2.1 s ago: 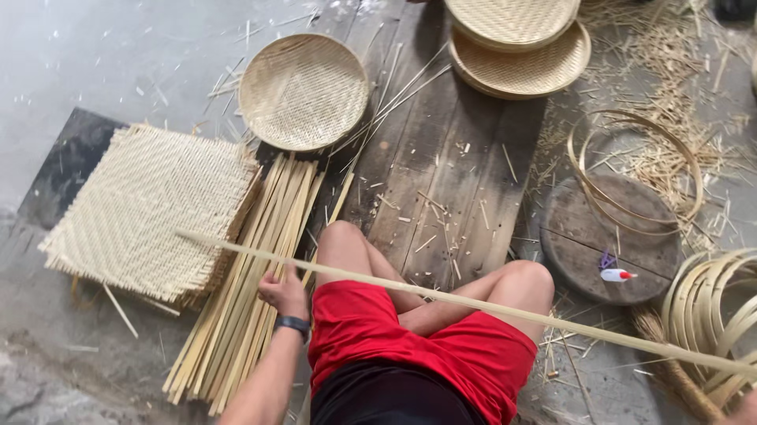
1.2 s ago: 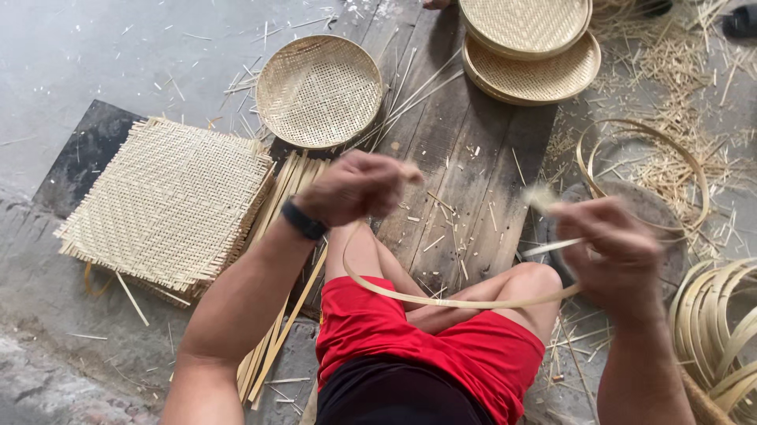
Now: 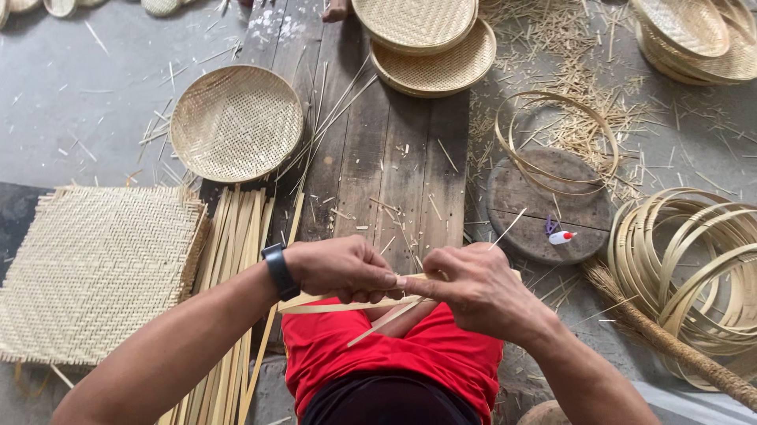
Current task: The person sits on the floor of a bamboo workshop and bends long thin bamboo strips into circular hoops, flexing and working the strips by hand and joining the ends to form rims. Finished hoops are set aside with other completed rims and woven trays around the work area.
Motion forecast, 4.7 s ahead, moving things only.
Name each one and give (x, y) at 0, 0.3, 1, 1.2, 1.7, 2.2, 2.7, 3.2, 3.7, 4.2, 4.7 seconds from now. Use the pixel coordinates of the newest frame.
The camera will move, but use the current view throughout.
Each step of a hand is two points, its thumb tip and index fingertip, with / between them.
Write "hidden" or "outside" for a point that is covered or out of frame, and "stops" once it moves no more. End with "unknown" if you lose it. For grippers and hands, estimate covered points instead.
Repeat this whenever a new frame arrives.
bamboo hoop strip: (396, 295) (387, 309) (356, 199) (325, 166) (336, 205) (338, 207) (363, 206) (376, 223) (389, 236) (393, 223) (421, 295)
thin bamboo binding strip: (396, 316) (380, 334) (414, 246) (421, 234) (392, 240) (347, 269) (355, 267) (361, 283) (389, 275) (355, 283) (327, 256)
left hand: (396, 281)/(383, 302) (381, 302)/(375, 320) (304, 224)/(320, 229) (226, 207)/(242, 210) (265, 229)/(280, 232) (286, 247)/(302, 250) (335, 272)/(349, 272) (339, 279)/(349, 285) (360, 289)/(368, 287) (353, 273)/(360, 282) (382, 340)/(388, 341)
right hand: (442, 286)/(395, 283) (434, 304)/(376, 301) (431, 268)/(427, 263) (433, 265)/(427, 259) (415, 269)/(408, 258) (368, 287)/(366, 280) (367, 278)/(369, 272) (371, 289)/(373, 288) (381, 271)/(389, 258) (373, 311)/(370, 319) (357, 276)/(353, 286)

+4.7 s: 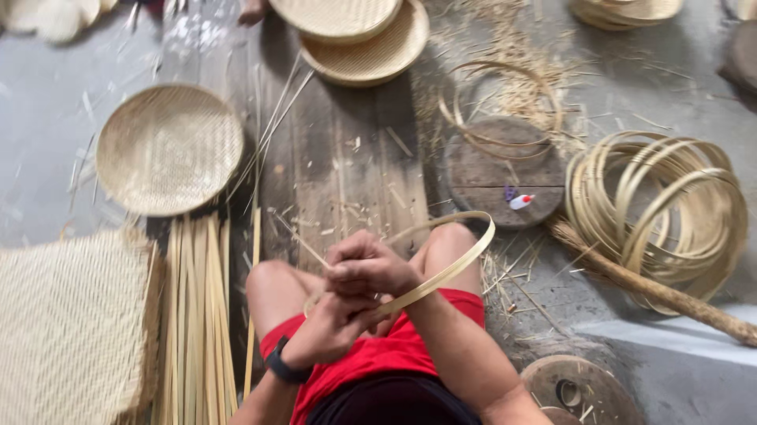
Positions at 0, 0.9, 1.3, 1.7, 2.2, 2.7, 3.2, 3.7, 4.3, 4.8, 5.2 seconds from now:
bamboo hoop strip: (408, 266) (456, 263) (342, 231) (364, 221) (415, 243) (364, 216) (386, 223) (401, 214) (370, 261) (396, 290) (285, 224)
thin bamboo binding strip: (310, 249) (390, 279) (305, 275) (340, 289) (359, 286) (358, 288) (310, 279) (351, 276) (356, 277) (360, 278) (363, 279)
left hand: (380, 316)/(386, 315) (390, 314)/(397, 313) (349, 281)/(358, 262) (357, 270)/(364, 269) (366, 303)/(369, 305) (333, 277)/(340, 273) (345, 289)/(353, 287) (347, 280)/(342, 256) (336, 280)/(339, 284) (347, 274)/(345, 276) (345, 265)/(351, 265)
right hand: (343, 262)/(342, 272) (398, 264)/(385, 265) (368, 286)/(367, 275) (370, 301)/(368, 293) (354, 266)/(348, 268) (368, 317)/(366, 311) (356, 280)/(351, 277) (357, 272)/(350, 271) (340, 287)/(334, 277) (344, 279)/(339, 267) (372, 280)/(363, 275)

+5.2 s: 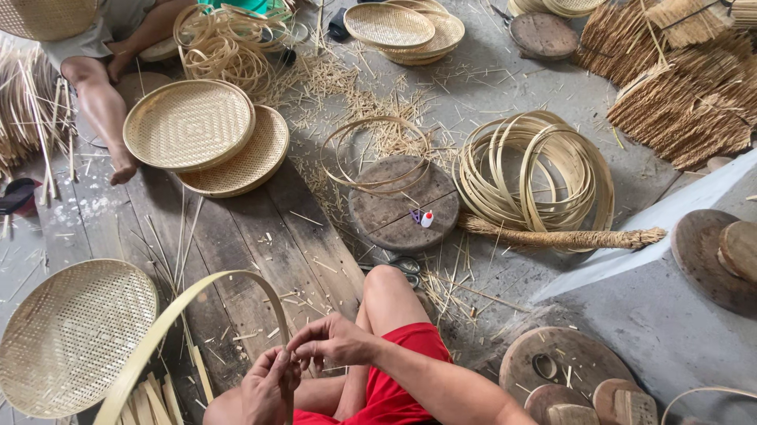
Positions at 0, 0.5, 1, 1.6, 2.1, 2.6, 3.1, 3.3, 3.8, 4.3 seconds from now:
bamboo hoop strip: (195, 342) outside (286, 406) (270, 298) (280, 328) (288, 288) (269, 273) (242, 286) (303, 338) (306, 352)
thin bamboo binding strip: (293, 354) (298, 341) (297, 352) (272, 344) (249, 336) hidden hidden hidden hidden hidden
left hand: (281, 350)/(288, 346) (286, 324)/(297, 330) (292, 323)/(298, 335) (191, 321)/(192, 318) (233, 336)/(227, 327) (224, 345)/(213, 331) (111, 379)/(128, 374) (96, 397)/(117, 390) (147, 379)/(178, 392) (163, 380)/(191, 382)
right hand: (302, 351)/(293, 350) (302, 331)/(305, 328) (301, 338)/(302, 338) (302, 288)/(297, 303) (254, 338)/(268, 347) (256, 333)/(266, 339) (271, 300)/(265, 295) (368, 212)/(353, 212) (336, 230)/(343, 250) (351, 261)/(348, 264)

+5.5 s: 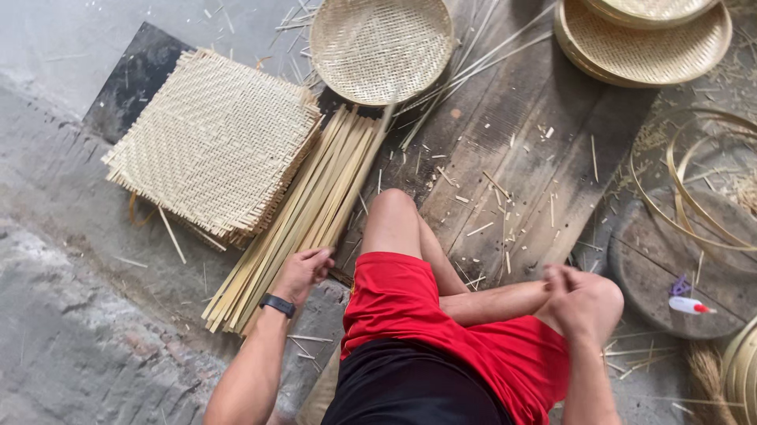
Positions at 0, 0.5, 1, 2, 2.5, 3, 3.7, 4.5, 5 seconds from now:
long flat bamboo strip: (361, 177) (493, 98) (565, 197) (503, 125) (500, 156) (557, 178) (735, 279) outside outside
long flat bamboo strip: hidden hidden (317, 227) (331, 225) (378, 159) (460, 163) (473, 307) (456, 335) (429, 356)
left hand: (329, 249)/(336, 248) (410, 206)/(403, 189) (278, 257)/(278, 259) (284, 270)/(286, 275) (378, 241)/(386, 237) (394, 271)/(403, 263) (456, 308)/(459, 309) (526, 321)/(534, 330) (520, 324)/(525, 331)
right hand: (551, 273)/(551, 269) (479, 263)/(470, 276) (543, 282)/(526, 284) (504, 283)/(495, 275) (486, 264)/(474, 271) (492, 276)/(485, 266) (577, 313)/(575, 298) (575, 316)/(576, 312) (568, 315)/(570, 310)

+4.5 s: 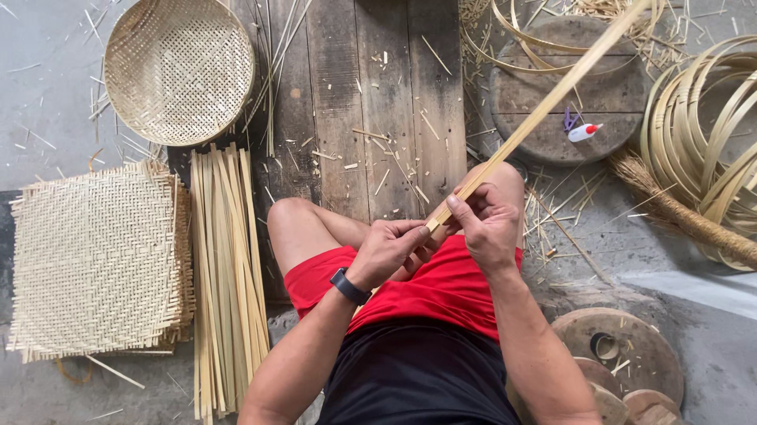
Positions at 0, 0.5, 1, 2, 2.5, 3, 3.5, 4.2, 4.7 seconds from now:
long flat bamboo strip: (544, 109) (521, 118) (518, 107) outside (243, 53) (277, 50) (246, 41) (374, 52) (442, 92)
long flat bamboo strip: (384, 277) (371, 311) (366, 313) (231, 181) (211, 193) (228, 209) (211, 243) (315, 211) (358, 229)
bunch of thin bamboo slivers: (274, 65) (274, 65) (274, 65) (279, 11) (387, 54) (401, 86) stops
thin bamboo binding strip: hidden hidden hidden outside outside (291, 28) (313, 57) (322, 196) (371, 220)
left hand: (424, 229)/(437, 230) (422, 234)/(433, 236) (412, 232)/(423, 243) (223, 155)/(239, 162) (208, 174)/(227, 177) (229, 191)/(247, 197) (216, 176)/(234, 184) (310, 195)/(323, 210) (361, 220)/(376, 228)
right hand: (454, 197)/(456, 192) (448, 201)/(450, 194) (426, 226)/(425, 229) (258, 96)/(230, 74) (404, 135)/(397, 116) (292, 113)/(308, 112) (326, 116)/(326, 104) (338, 204)/(336, 201) (388, 228)/(388, 231)

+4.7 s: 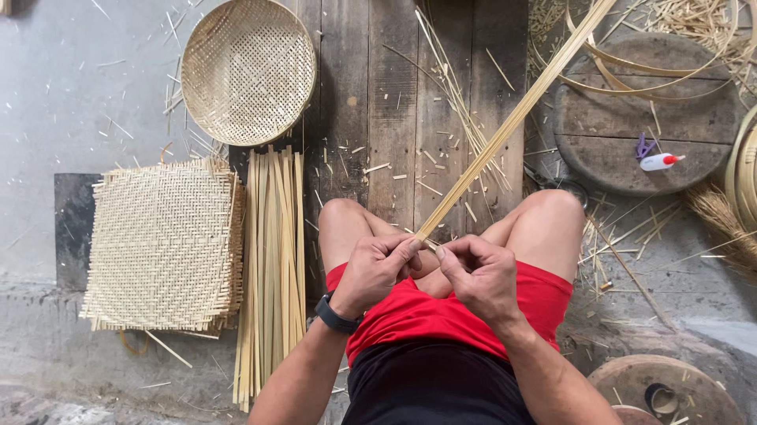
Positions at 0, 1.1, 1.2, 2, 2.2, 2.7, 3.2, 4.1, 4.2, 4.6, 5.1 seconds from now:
long flat bamboo strip: (516, 118) (530, 103) (544, 107) (630, 107) (507, 93) (583, 109) (524, 93) (531, 140) (534, 94) (626, 163) (542, 101)
long flat bamboo strip: (408, 248) (245, 408) (242, 406) (274, 346) (384, 242) (244, 410) (387, 238) (400, 243) (394, 241) (274, 361) (395, 240)
thin bamboo binding strip: (423, 241) (419, 241) (440, 165) (354, 217) (377, 278) (320, 123) (519, 291) (413, 270) (362, 296) (386, 192) (385, 315)
left hand: (415, 242)/(429, 250) (408, 232)/(415, 241) (404, 236)/(414, 245) (408, 249)/(417, 247) (393, 227)/(401, 238) (411, 255)/(423, 257) (396, 233)/(401, 241) (407, 237)/(412, 244) (401, 233)/(410, 245) (429, 266)/(444, 261) (405, 236)/(411, 228)
right hand: (441, 252)/(441, 255) (441, 252)/(436, 263) (461, 257)/(456, 273) (405, 248)/(406, 238) (426, 279)/(422, 278) (401, 232)/(400, 236) (433, 266)/(430, 268) (428, 281)/(422, 275) (437, 254)/(435, 259) (414, 215)/(407, 223) (424, 275)/(421, 272)

